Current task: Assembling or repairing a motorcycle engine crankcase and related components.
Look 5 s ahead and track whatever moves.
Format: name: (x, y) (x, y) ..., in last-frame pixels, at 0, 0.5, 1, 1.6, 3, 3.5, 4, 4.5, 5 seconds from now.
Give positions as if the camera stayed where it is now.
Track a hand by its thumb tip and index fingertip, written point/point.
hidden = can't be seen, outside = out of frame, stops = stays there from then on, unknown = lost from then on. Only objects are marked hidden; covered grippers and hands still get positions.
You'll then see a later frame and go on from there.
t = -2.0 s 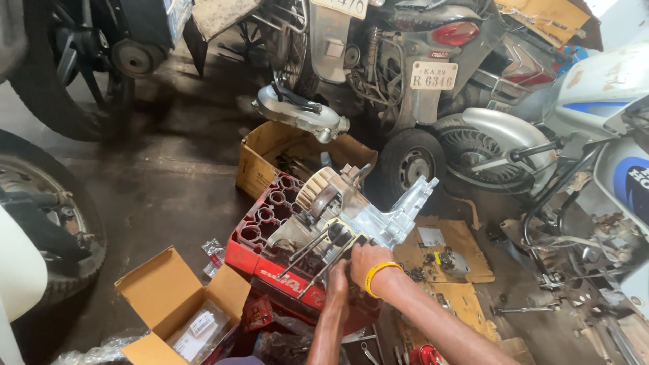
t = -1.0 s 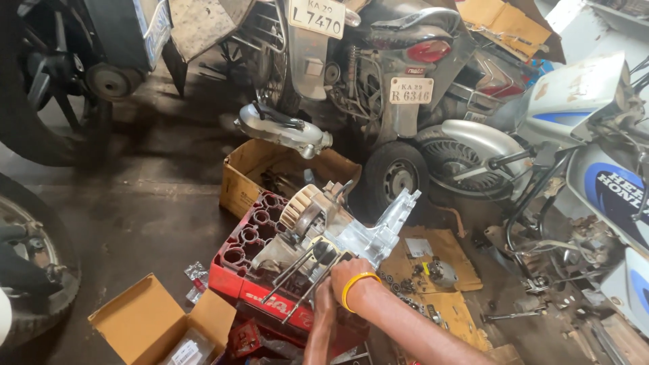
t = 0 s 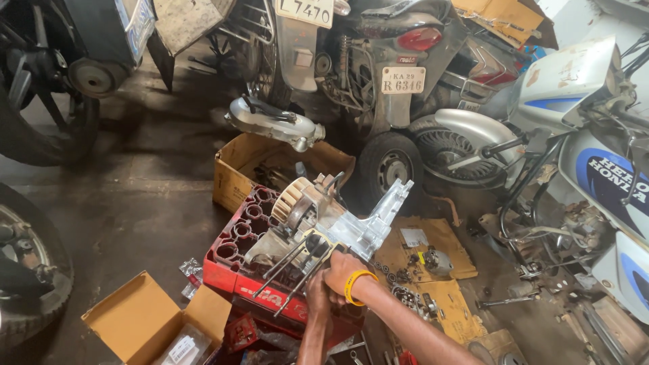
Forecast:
silver engine crankcase with long studs: (333, 225) (334, 225) (335, 225) (333, 224) (331, 224) (325, 222) (335, 223) (339, 228) (345, 232)
left hand: (323, 269)/(336, 281) (325, 271)/(341, 275) (326, 269)/(342, 273) (326, 268)/(335, 267) (332, 267)/(334, 265) (328, 258)/(326, 247) (331, 262)/(337, 258) (323, 261)/(341, 276) (322, 257)/(328, 267)
right hand: (329, 270)/(337, 275) (331, 269)/(340, 268) (341, 274)/(345, 270) (341, 276)/(340, 268) (359, 267)/(356, 283) (361, 260)/(376, 277) (366, 268)/(370, 276) (360, 268)/(368, 279) (367, 274)/(369, 278)

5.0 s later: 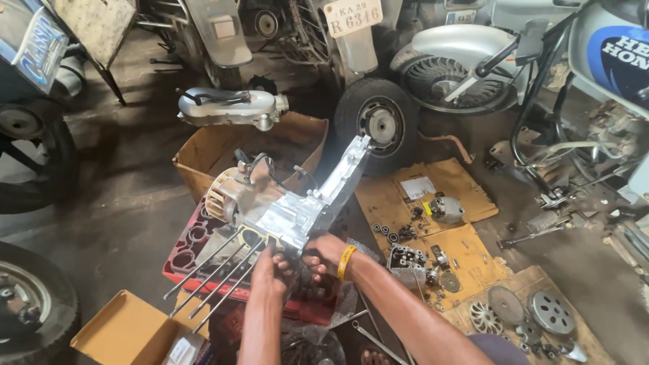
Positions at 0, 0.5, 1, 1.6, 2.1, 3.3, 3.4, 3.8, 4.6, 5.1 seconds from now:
left hand: (271, 240)/(276, 249) (266, 238)/(269, 251) (261, 243)/(270, 248) (260, 246)/(267, 255) (259, 247)/(265, 257) (256, 243)/(265, 254) (257, 243)/(266, 254) (254, 245)/(262, 252) (253, 247)/(259, 259) (262, 249)/(263, 251)
right hand: (306, 248)/(306, 253) (334, 226)/(325, 215) (318, 237)/(319, 235) (320, 228)/(317, 229) (316, 224)/(320, 221) (322, 226)/(320, 224) (318, 227)/(321, 224) (318, 248)/(320, 236) (303, 232)/(304, 224) (305, 240)/(311, 232)

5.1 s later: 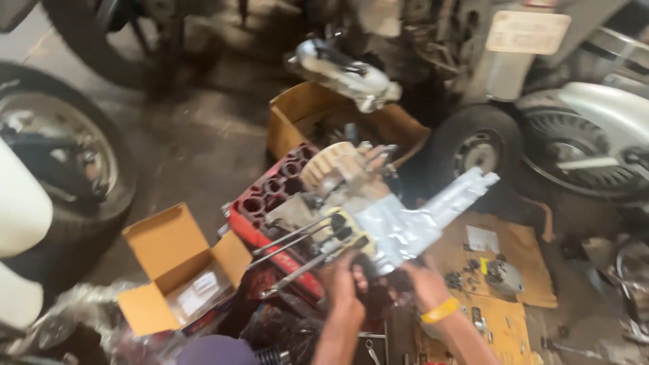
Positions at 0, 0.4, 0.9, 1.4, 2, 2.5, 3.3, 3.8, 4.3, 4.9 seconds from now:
silver engine crankcase with long studs: (377, 217) (372, 218) (358, 223) (354, 221) (346, 222) (350, 224) (355, 219) (358, 225) (361, 224) (374, 226)
left hand: (353, 249)/(351, 251) (352, 252)/(350, 249) (346, 256)/(346, 257) (346, 257)/(340, 257) (339, 254)/(339, 256) (336, 256)/(333, 253) (344, 250)/(346, 257) (345, 252)/(346, 258) (342, 253)/(342, 271) (332, 252)/(336, 259)
right hand: (397, 261)/(401, 253) (402, 266)/(403, 256) (355, 287)/(352, 245) (353, 267)/(359, 251) (346, 264)/(348, 255) (354, 262)/(355, 253) (375, 283)/(351, 260) (400, 278)/(400, 261) (402, 254)/(399, 253) (421, 262)/(416, 257)

